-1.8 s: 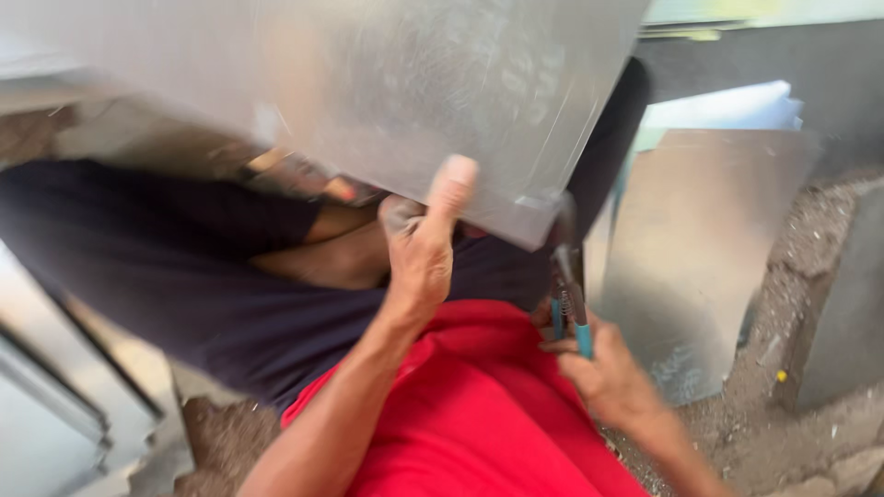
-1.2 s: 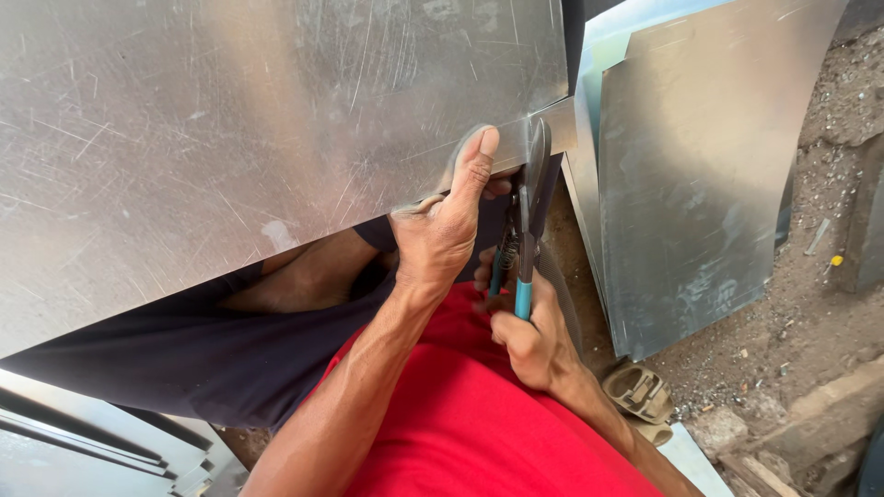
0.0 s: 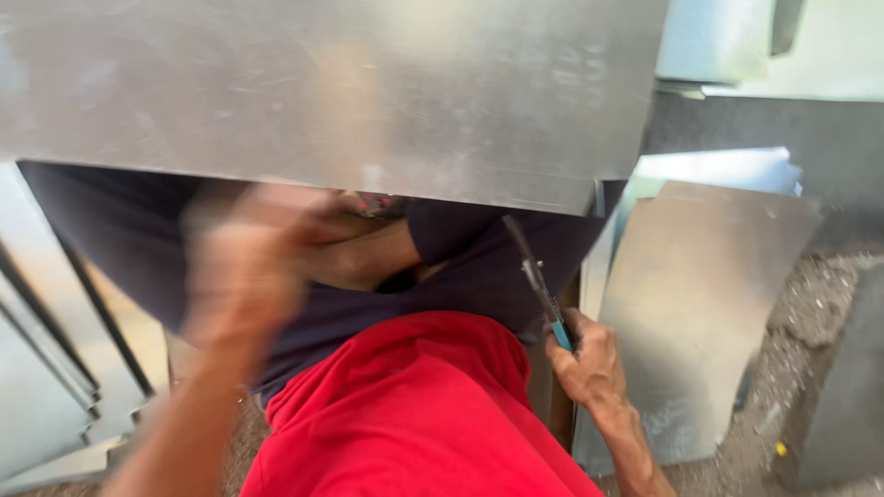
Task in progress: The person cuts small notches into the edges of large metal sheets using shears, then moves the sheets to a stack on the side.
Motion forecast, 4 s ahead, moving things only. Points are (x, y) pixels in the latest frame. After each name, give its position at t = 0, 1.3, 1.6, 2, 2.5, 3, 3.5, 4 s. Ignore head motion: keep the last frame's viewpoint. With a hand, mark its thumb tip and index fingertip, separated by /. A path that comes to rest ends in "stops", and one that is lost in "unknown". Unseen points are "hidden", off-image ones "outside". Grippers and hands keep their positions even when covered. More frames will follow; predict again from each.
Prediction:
metal shears with teal handles: (540, 286) (539, 268) (541, 269) (426, 262) (390, 246) (433, 255) (556, 245) (561, 233)
large silver metal sheet: (338, 86) (349, 69) (336, 45) (395, 50) (349, 71) (415, 63) (365, 79) (357, 87)
left hand: (312, 221)/(327, 202) outside/(12, 80) (64, 152)/(42, 120) (276, 191)/(292, 182) (267, 195)/(280, 184) (252, 98)/(281, 131) (539, 151)/(546, 149) (536, 160)/(544, 152)
right hand: (558, 336)/(559, 330) (541, 329)/(541, 325) (543, 331)/(541, 328) (442, 365)/(412, 315) (409, 343)/(391, 311) (462, 336)/(455, 328) (536, 325)/(514, 280) (545, 308)/(537, 295)

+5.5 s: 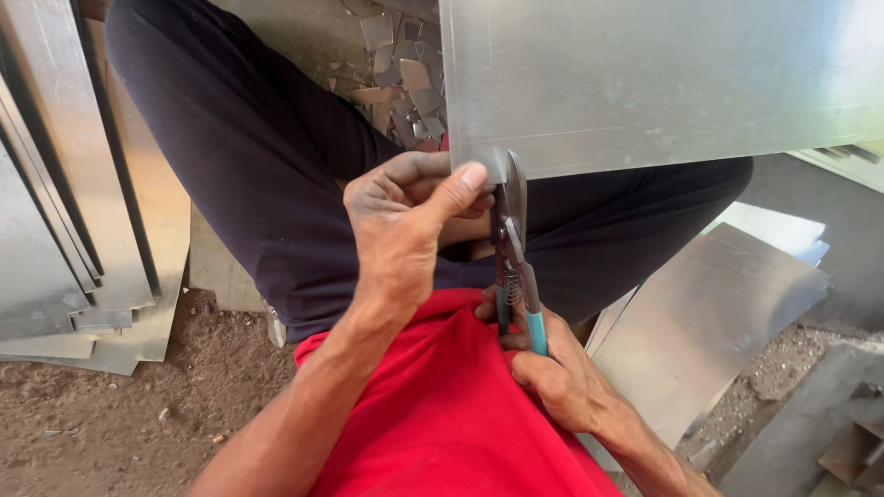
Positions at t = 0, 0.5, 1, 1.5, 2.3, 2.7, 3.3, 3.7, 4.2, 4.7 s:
metal shears with teal handles: (514, 254) (522, 256) (613, 325) (634, 296) (615, 304) (577, 328) (624, 334) (624, 334) (624, 334) (609, 310)
large silver metal sheet: (663, 76) (645, 91) (582, 107) (478, 78) (470, 58) (494, 43) (548, 36) (702, 179) (667, 349) (726, 306)
left hand: (474, 172)/(473, 164) (474, 180)/(465, 182) (595, 167)/(562, 229) (689, 218)/(687, 206) (673, 220)/(652, 216) (692, 257)/(681, 236) (311, 92)/(311, 105) (706, 244)/(678, 249) (704, 360)/(689, 351) outside
right hand: (522, 366)/(485, 305) (527, 344)/(522, 337) (606, 391)/(584, 340) (597, 357)/(593, 296) (610, 362)/(621, 344) (598, 345)/(610, 320) (686, 308)/(677, 317) (697, 450)/(703, 445) (595, 494)/(594, 495) (568, 379)/(588, 333)

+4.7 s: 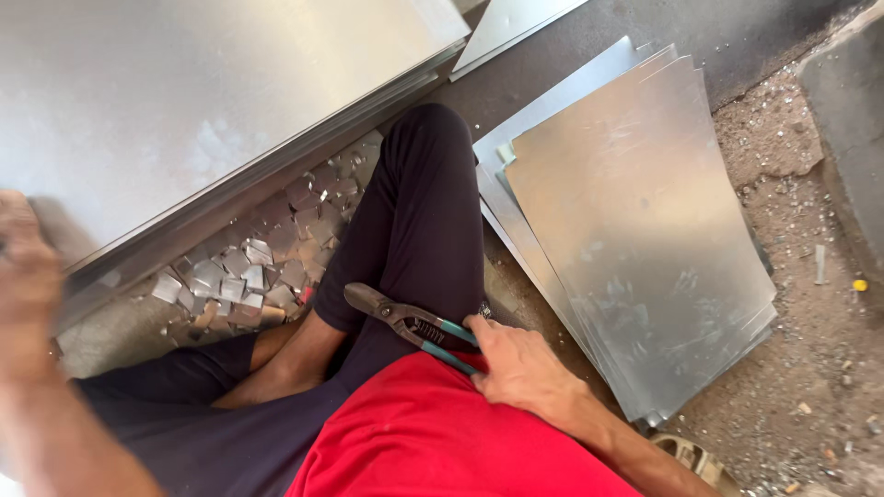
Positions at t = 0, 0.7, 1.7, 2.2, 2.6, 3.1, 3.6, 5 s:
metal shears with teal handles: (410, 323) (425, 296) (271, 365) (224, 341) (255, 333) (393, 300) (378, 249) (370, 309)
large silver metal sheet: (180, 90) (222, 35) (281, 93) (296, 130) (308, 140) (264, 199) (230, 248) (336, 119)
left hand: (94, 246)/(57, 234) outside (163, 338)/(175, 322) (161, 327)/(176, 313) (159, 312)/(177, 317) (254, 257)/(291, 272) (349, 201)/(356, 188) (126, 357)/(143, 333)
right hand: (478, 378)/(473, 325) (494, 321)/(499, 314) (388, 404)/(368, 365) (353, 398)/(332, 351) (373, 372)/(375, 370) (476, 361)/(456, 330) (428, 332)/(412, 285) (451, 353)/(432, 338)

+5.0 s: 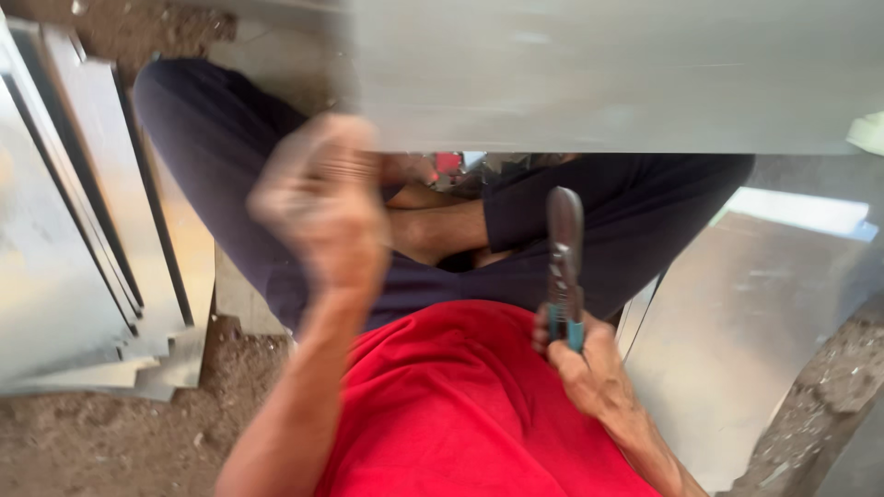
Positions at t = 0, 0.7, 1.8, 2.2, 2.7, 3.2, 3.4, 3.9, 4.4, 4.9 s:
metal shears with teal handles: (564, 272) (499, 233) (623, 240) (630, 236) (638, 285) (603, 268) (561, 250) (469, 218) (482, 214) (587, 276)
large silver metal sheet: (615, 72) (578, 63) (482, 59) (477, 66) (437, 57) (377, 56) (519, 22) outside (523, 5) (480, 47)
left hand: (327, 141)/(341, 126) (433, 154)/(437, 152) (637, 157)/(636, 154) (635, 171)/(633, 165) (684, 164)/(648, 154) (164, 87)/(167, 71) (412, 102)/(403, 90) (395, 136)/(404, 129) (385, 119)/(395, 120) (514, 138)/(508, 182)
right hand: (558, 349)/(536, 321) (507, 327)/(485, 303) (594, 315)/(576, 265) (604, 308)/(592, 299) (626, 334)/(621, 323) (585, 333)/(575, 329) (553, 325)/(536, 322) (482, 318)/(451, 267) (493, 296)/(490, 293) (576, 348)/(555, 306)

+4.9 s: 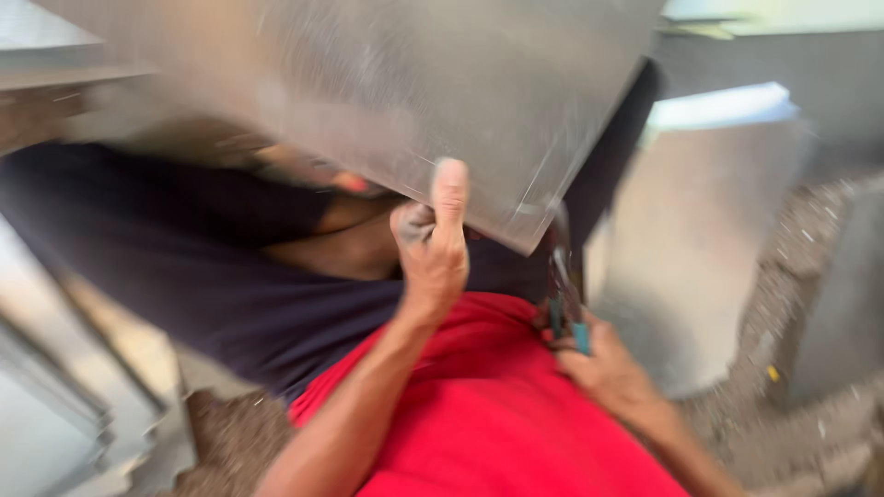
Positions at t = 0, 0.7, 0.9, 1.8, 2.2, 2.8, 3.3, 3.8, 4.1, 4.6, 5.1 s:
metal shears with teal handles: (562, 280) (593, 248) (601, 244) (568, 276) (512, 251) (506, 252) (614, 276) (608, 234) (610, 240) (553, 317) (526, 303)
large silver metal sheet: (401, 83) (365, 102) (368, 91) (602, 85) (626, 87) (612, 90) (374, 83) (356, 96) (351, 98) (260, 62) (307, 24)
left hand: (458, 171)/(462, 214) (599, 176)/(597, 163) (601, 175)/(595, 167) (381, 192)/(399, 185) (468, 185)/(473, 173) (448, 98)/(435, 151) (567, 175)/(571, 175) (598, 168)/(593, 157) (600, 177)/(597, 163) (606, 180)/(587, 176) (186, 120)/(188, 137)
right hand: (565, 357)/(537, 315) (560, 331)/(548, 302) (581, 312)/(582, 289) (559, 353)/(539, 342) (528, 351)/(486, 292) (519, 328)/(519, 333) (587, 358)/(558, 316) (591, 324)/(563, 276) (583, 315)/(574, 303) (547, 330)/(551, 309) (615, 178)/(597, 180)

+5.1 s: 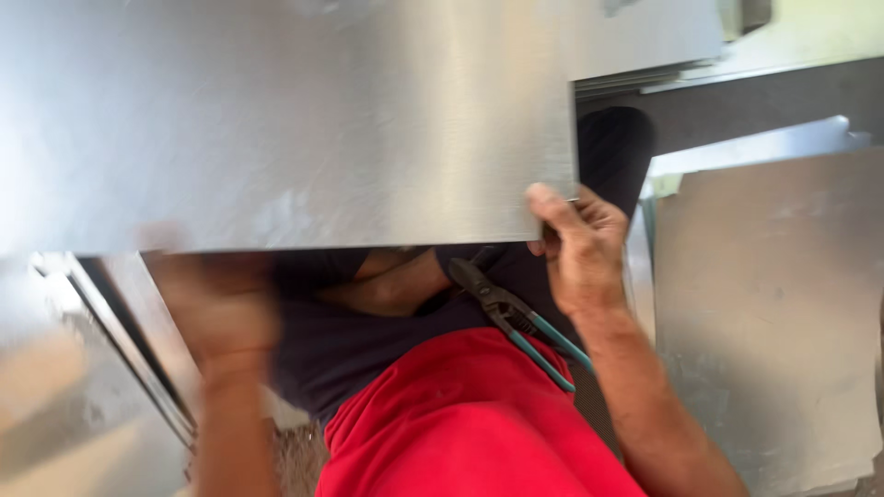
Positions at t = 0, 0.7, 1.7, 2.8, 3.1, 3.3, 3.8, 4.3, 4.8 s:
metal shears with teal handles: (514, 315) (514, 315) (499, 301) (419, 273) (410, 265) (419, 263) (481, 274) (572, 233) (574, 219)
large silver metal sheet: (290, 121) (678, 238) (746, 211) stops
large silver metal sheet: (642, 30) (642, 30) (321, 76) (247, 138) (235, 141) (239, 144) (306, 130) (388, 133) (398, 138)
left hand: (190, 214)/(199, 224) (661, 262)/(635, 285) (292, 126)/(253, 89) (312, 239)/(322, 227) (310, 241)/(318, 227) (312, 242)/(321, 226) (311, 183)/(349, 222) (538, 158)/(541, 147) (543, 160)/(543, 148)
right hand: (544, 200)/(536, 204) (673, 455)/(669, 455) (571, 375)/(574, 343) (467, 359)/(438, 317) (462, 350)/(435, 307) (468, 338)/(455, 323) (548, 328)/(522, 320) (552, 316)/(531, 266) (553, 292)/(548, 287)

